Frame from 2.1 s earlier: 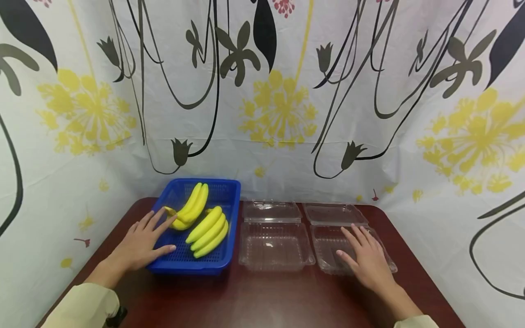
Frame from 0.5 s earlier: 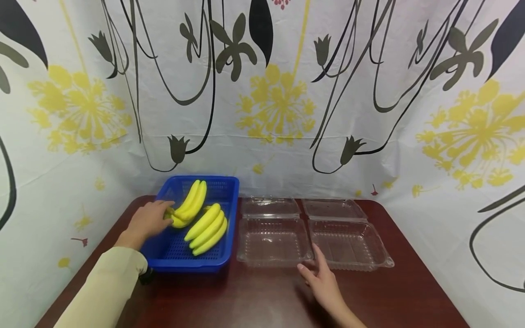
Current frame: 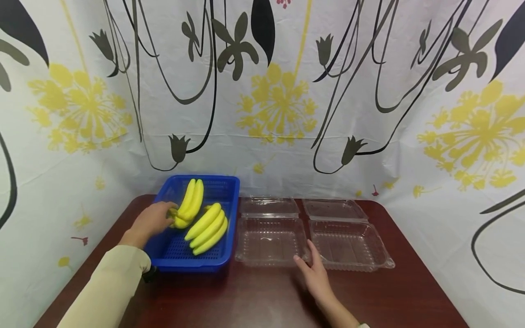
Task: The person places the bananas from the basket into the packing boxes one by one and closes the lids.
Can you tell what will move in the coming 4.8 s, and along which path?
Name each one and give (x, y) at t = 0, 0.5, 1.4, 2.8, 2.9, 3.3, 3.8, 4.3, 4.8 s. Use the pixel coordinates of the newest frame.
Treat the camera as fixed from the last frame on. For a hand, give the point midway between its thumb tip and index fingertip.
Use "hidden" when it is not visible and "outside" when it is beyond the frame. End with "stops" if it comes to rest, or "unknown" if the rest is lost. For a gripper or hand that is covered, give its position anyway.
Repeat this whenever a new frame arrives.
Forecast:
yellow banana bunch: (189, 204) (187, 206) (187, 217) (237, 201) (242, 202) (260, 212) (273, 224) (281, 233) (282, 236)
left hand: (180, 215) (181, 218) (187, 211) (230, 202) (235, 203) (252, 211) (264, 223) (271, 229) (266, 229)

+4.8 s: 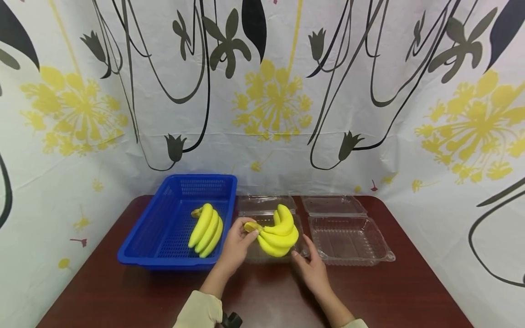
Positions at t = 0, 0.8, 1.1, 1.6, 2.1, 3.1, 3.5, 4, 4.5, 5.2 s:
yellow banana bunch: (278, 234) (268, 238) (263, 239) (265, 240) stops
left hand: (262, 227) (249, 223) (245, 222) (247, 225) (259, 229) (262, 232) (261, 229) (252, 223) (247, 219) (247, 217)
right hand: (303, 243) (303, 243) (303, 243) (303, 243) (303, 243) (302, 243) (303, 243) (305, 239) (302, 227) (302, 211)

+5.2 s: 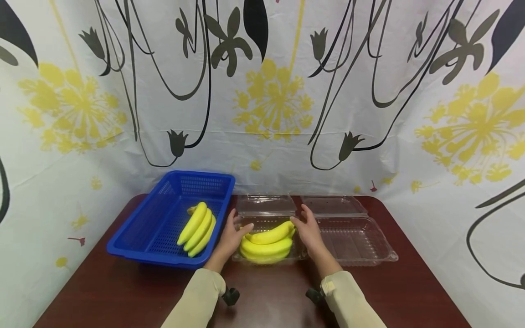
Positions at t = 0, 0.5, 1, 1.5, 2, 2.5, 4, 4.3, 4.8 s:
left hand: (247, 216) (246, 218) (246, 218) (247, 218) (246, 220) (244, 223) (238, 235) (239, 230) (240, 225)
right hand: (302, 211) (300, 212) (299, 212) (303, 212) (306, 210) (312, 212) (311, 224) (309, 220) (307, 216)

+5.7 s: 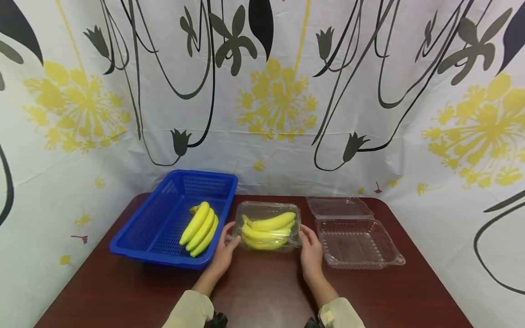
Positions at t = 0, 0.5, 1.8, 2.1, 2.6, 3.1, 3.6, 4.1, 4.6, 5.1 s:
left hand: (241, 230) (241, 232) (240, 230) (240, 230) (241, 227) (239, 222) (243, 224) (252, 221) (241, 223) (218, 217)
right hand: (305, 229) (305, 233) (306, 231) (306, 230) (304, 231) (303, 226) (300, 231) (298, 232) (309, 234) (334, 236)

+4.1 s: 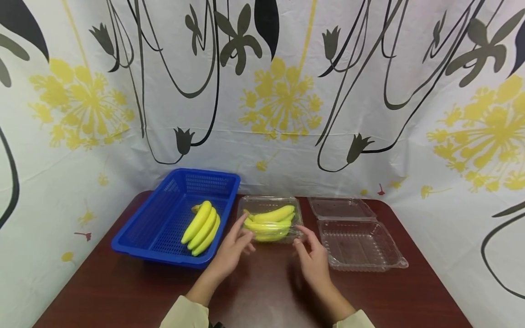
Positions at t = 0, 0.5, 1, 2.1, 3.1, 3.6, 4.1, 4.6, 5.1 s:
yellow banana bunch: (202, 227) (202, 227) (202, 227) (206, 228) (205, 228) (205, 227) (204, 220) (207, 211) (210, 200)
clear plastic clamshell box: (354, 234) (354, 234) (354, 234) (354, 234) (353, 234) (350, 234) (339, 234) (336, 234) (332, 233)
left hand: (254, 222) (243, 223) (220, 217) (209, 220) (205, 220) (206, 218) (203, 213) (204, 207) (207, 199)
right hand: (301, 233) (312, 236) (337, 238) (386, 244) (393, 246) (390, 247) (380, 246) (376, 247) (372, 246)

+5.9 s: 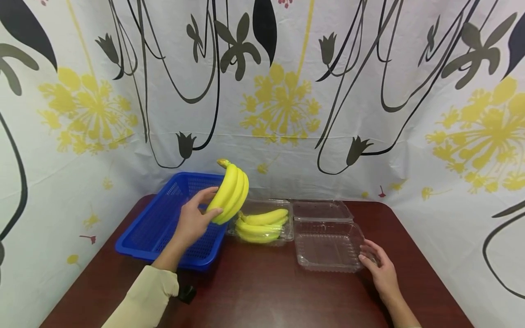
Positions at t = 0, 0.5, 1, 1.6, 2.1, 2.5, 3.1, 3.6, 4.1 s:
yellow banana bunch: (230, 193) (241, 195) (261, 199) (282, 209) (300, 220) (311, 223) (323, 234) (329, 244) (330, 249)
left hand: (225, 199) (235, 202) (255, 208) (275, 217) (293, 228) (304, 230) (315, 232) (321, 236) (323, 238)

